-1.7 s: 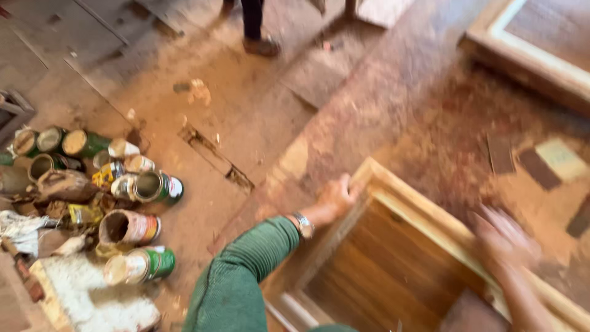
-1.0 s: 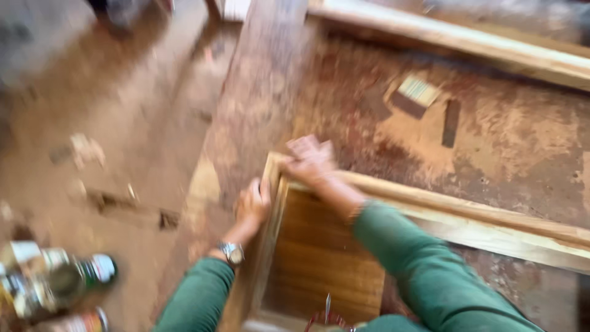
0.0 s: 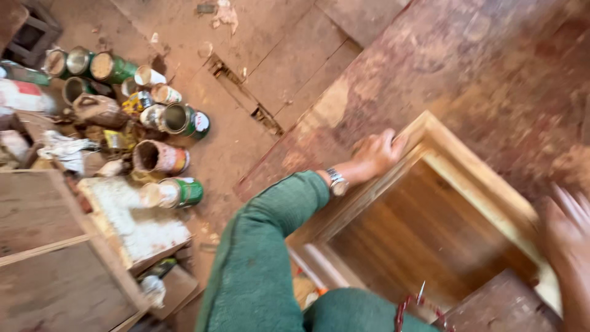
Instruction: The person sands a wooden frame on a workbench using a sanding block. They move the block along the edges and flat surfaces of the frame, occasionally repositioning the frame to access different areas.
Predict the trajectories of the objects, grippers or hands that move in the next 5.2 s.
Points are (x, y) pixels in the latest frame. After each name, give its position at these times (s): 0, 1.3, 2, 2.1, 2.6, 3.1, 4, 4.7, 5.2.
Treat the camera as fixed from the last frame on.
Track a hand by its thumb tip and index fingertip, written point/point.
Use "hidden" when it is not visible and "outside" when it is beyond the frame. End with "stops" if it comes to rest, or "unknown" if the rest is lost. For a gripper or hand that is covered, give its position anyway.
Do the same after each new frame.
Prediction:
dark brown sandpaper piece: hidden hidden hidden hidden hidden (461, 173) (565, 270) (576, 266) (537, 251)
left hand: (400, 143)/(389, 149) (391, 146)/(381, 152) (393, 144)/(383, 149) (392, 145)/(382, 149) (392, 146)/(383, 149) (392, 142)/(381, 148) (394, 147)/(382, 153) (388, 144)/(378, 151) (374, 149)/(368, 152)

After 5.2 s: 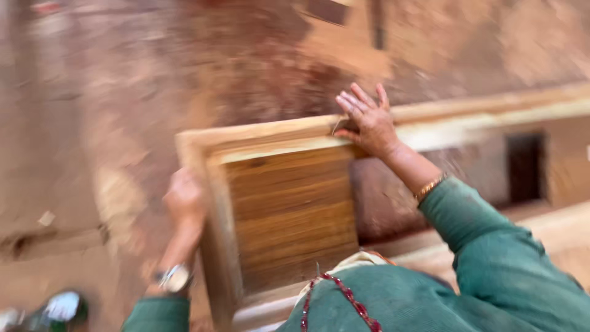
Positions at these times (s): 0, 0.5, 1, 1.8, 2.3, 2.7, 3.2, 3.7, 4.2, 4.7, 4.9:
dark brown sandpaper piece: (347, 124) (285, 122) (228, 121) (342, 107) (301, 109) (235, 117) (232, 108) (281, 105) (290, 101) (325, 97) (229, 95)
left hand: (191, 165)/(193, 168) (185, 155)/(189, 157) (187, 147)/(191, 154) (191, 140)/(198, 140) (198, 142)/(204, 143) (198, 134)/(206, 140) (201, 128)/(208, 131) (209, 120)/(212, 118) (212, 120)/(218, 125) (219, 120)/(215, 111) (212, 120)/(212, 115)
right hand: (325, 133)/(327, 95) (283, 133)/(279, 95) (232, 136)/(221, 102) (316, 118)/(313, 79) (300, 124)/(293, 94) (237, 122)/(246, 105) (238, 115)/(250, 107) (273, 112)/(280, 101) (273, 114)/(284, 97) (301, 104)/(314, 86) (234, 108)/(245, 88)

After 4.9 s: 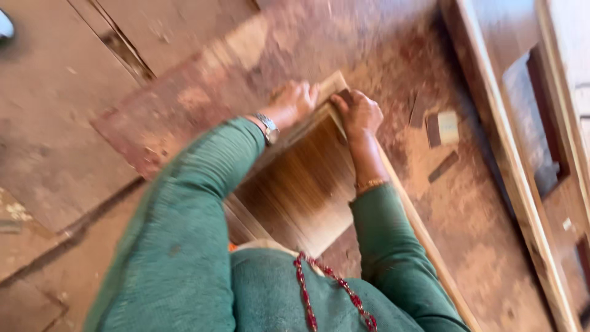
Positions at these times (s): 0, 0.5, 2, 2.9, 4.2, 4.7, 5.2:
dark brown sandpaper piece: (344, 97) (369, 114) (368, 116) (340, 104) (338, 106) (338, 97) (341, 99)
left hand: (313, 94)/(313, 91) (313, 99)/(311, 95) (309, 95)/(308, 96) (302, 96)/(295, 99) (304, 87)/(294, 93) (307, 84)/(297, 92) (309, 81)/(301, 87)
right hand: (339, 106)/(354, 105) (355, 118)/(369, 128) (351, 120)/(366, 124) (345, 123)/(356, 117) (323, 104)/(336, 108) (328, 101)/(341, 107) (330, 99)/(343, 101)

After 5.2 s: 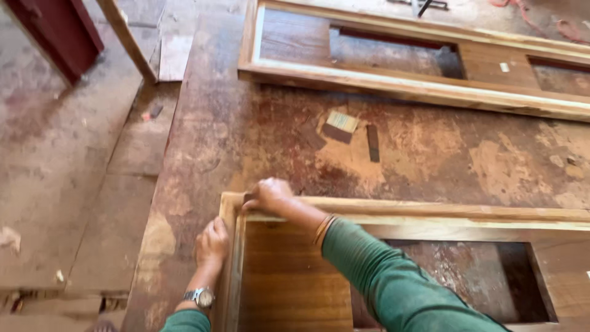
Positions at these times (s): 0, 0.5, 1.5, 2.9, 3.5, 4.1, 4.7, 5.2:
dark brown sandpaper piece: (251, 198) (254, 196) (260, 195) (266, 200) (302, 199) (263, 195) (271, 200) (289, 202)
left hand: (217, 216)/(220, 220) (219, 217)/(223, 223) (220, 216)/(224, 224) (219, 213)/(222, 221) (219, 207)/(224, 216) (210, 202)/(211, 204) (216, 211)/(219, 217) (214, 224)/(217, 232)
right hand: (242, 209)/(255, 195) (244, 208)/(258, 196) (244, 210)/(264, 199) (256, 207)/(264, 195) (293, 205)/(295, 188) (260, 206)/(253, 176) (263, 208)/(260, 174) (280, 213)/(281, 180)

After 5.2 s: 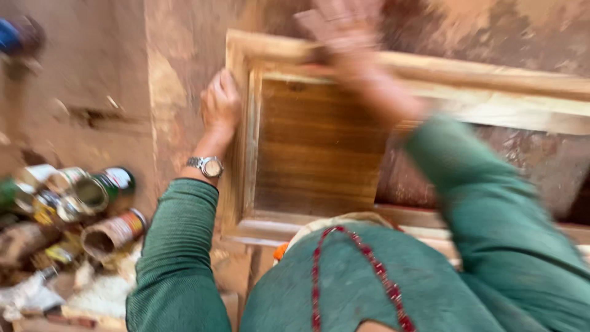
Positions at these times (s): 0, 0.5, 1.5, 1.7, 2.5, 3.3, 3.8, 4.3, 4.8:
dark brown sandpaper piece: (320, 55) (340, 53) (379, 50) (404, 34) (272, 34) (324, 104) (347, 48) (343, 48) (340, 48)
left hand: (224, 78)/(231, 87) (219, 80)/(224, 91) (224, 75)/(231, 84) (223, 74)/(231, 85) (222, 72)/(227, 81) (323, 85)/(326, 82) (353, 20)/(343, 24) (457, 54)/(461, 19) (418, 35)/(418, 8)

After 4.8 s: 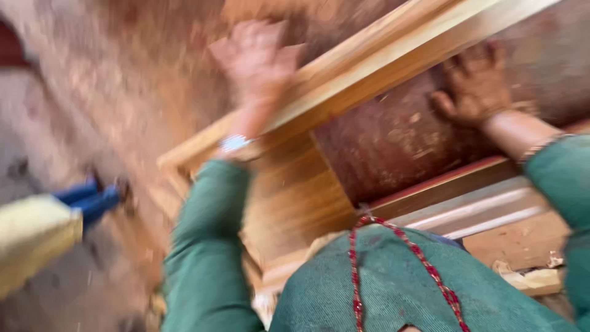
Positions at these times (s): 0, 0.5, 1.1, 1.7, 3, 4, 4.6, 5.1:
dark brown sandpaper piece: (244, 106) (241, 108) hidden hidden hidden (189, 142) (202, 144) (284, 112)
left hand: (297, 47)/(279, 28) (252, 72)/(238, 54) (295, 47)/(285, 17) (272, 71)/(265, 59) (322, 59)/(301, 23) (201, 115)/(183, 96) (211, 104)/(189, 81) (316, 109)/(287, 54)
right hand: (437, 96)/(444, 59) (436, 92)/(443, 54) (434, 91)/(440, 62) (437, 96)/(446, 66) (444, 90)/(451, 63) (447, 96)/(457, 72) (440, 93)/(447, 60) (431, 94)/(440, 61)

